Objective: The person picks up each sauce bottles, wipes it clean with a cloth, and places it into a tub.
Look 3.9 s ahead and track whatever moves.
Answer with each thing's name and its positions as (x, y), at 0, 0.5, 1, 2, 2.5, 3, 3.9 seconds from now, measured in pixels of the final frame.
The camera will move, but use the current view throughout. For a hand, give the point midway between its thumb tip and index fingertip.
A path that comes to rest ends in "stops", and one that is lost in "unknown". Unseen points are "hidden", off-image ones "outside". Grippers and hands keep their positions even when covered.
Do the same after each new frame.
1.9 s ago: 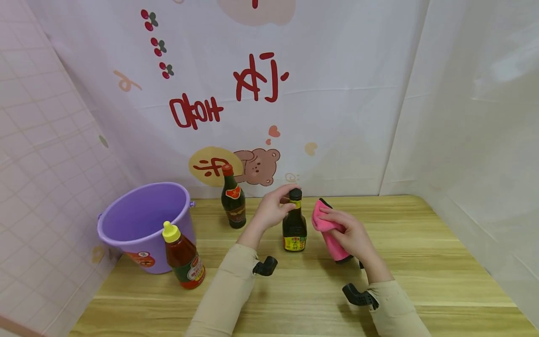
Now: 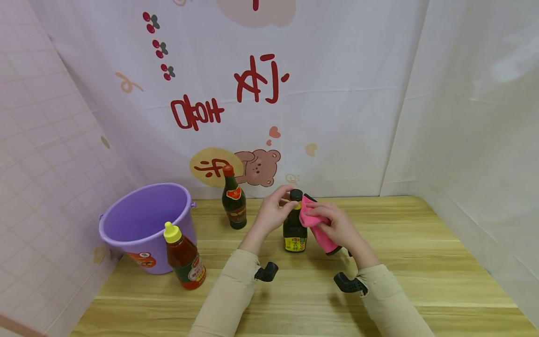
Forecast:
pink cloth with black trim: (319, 227) (320, 231) (323, 236) (326, 244) (331, 251) (332, 239) (320, 217)
right hand: (311, 220) (313, 226) (317, 232) (318, 242) (317, 246) (324, 235) (314, 212)

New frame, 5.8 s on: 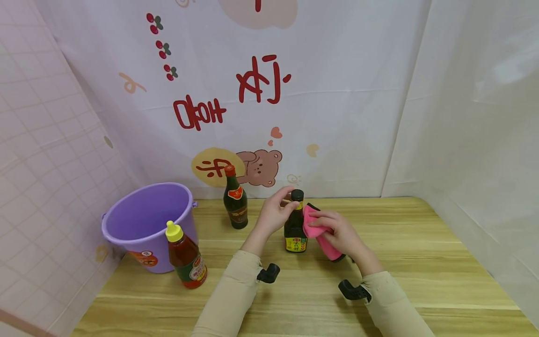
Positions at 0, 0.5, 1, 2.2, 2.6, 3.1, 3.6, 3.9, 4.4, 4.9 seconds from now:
pink cloth with black trim: (322, 233) (324, 237) (326, 240) (330, 252) (332, 251) (334, 242) (330, 232) stops
right hand: (316, 231) (318, 235) (322, 238) (317, 246) (317, 246) (320, 235) (325, 226) stops

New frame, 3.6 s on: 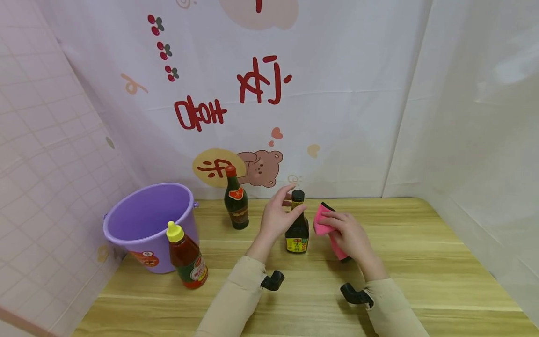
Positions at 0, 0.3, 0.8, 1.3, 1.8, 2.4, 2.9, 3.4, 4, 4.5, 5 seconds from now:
pink cloth with black trim: (331, 232) (330, 231) (331, 232) (332, 232) (332, 232) (329, 230) (325, 221) (319, 214) (317, 224) (321, 231) (323, 235)
right hand: (326, 227) (325, 226) (326, 226) (328, 226) (327, 226) (325, 224) (320, 215) (313, 208) (312, 219) (315, 227) (318, 231)

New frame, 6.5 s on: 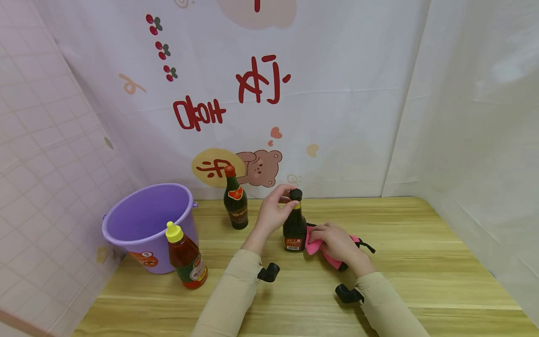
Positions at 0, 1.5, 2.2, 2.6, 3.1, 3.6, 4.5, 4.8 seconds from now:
pink cloth with black trim: (330, 250) (321, 216) (318, 221) (318, 226) (320, 231) (322, 235) (325, 241) (327, 244)
right hand: (316, 243) (315, 210) (310, 214) (311, 221) (315, 227) (317, 232) (320, 238) (318, 241)

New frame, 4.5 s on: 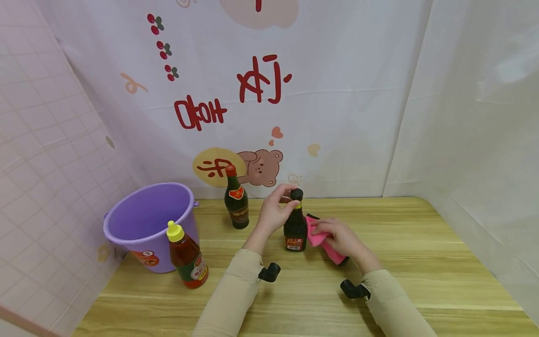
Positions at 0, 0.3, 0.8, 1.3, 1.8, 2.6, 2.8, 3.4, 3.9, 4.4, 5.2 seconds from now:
dark soy sauce bottle with black cap: (295, 226) (295, 225) (294, 225) (295, 225) (295, 225) (296, 225) (295, 225) (295, 225) (293, 226) (281, 208) (200, 165)
pink cloth with black trim: (326, 241) (327, 244) (331, 249) (331, 249) (333, 242) (345, 224) (347, 224) (353, 227) stops
left hand: (299, 195) (299, 195) (299, 195) (299, 195) (299, 195) (299, 195) (300, 195) (301, 195) (298, 197) (280, 175) (182, 116)
right hand: (321, 238) (319, 241) (316, 243) (314, 244) (316, 234) (340, 214) (343, 214) (349, 215) (354, 214) stops

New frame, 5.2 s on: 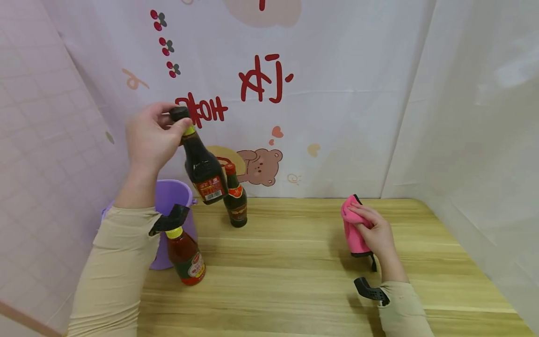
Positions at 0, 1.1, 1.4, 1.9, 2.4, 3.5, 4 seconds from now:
dark soy sauce bottle with black cap: (200, 162) (150, 202) (152, 206) (154, 209) (154, 211) stops
left hand: (184, 112) (136, 171) (140, 178) (143, 183) (143, 186) (142, 191) (140, 185)

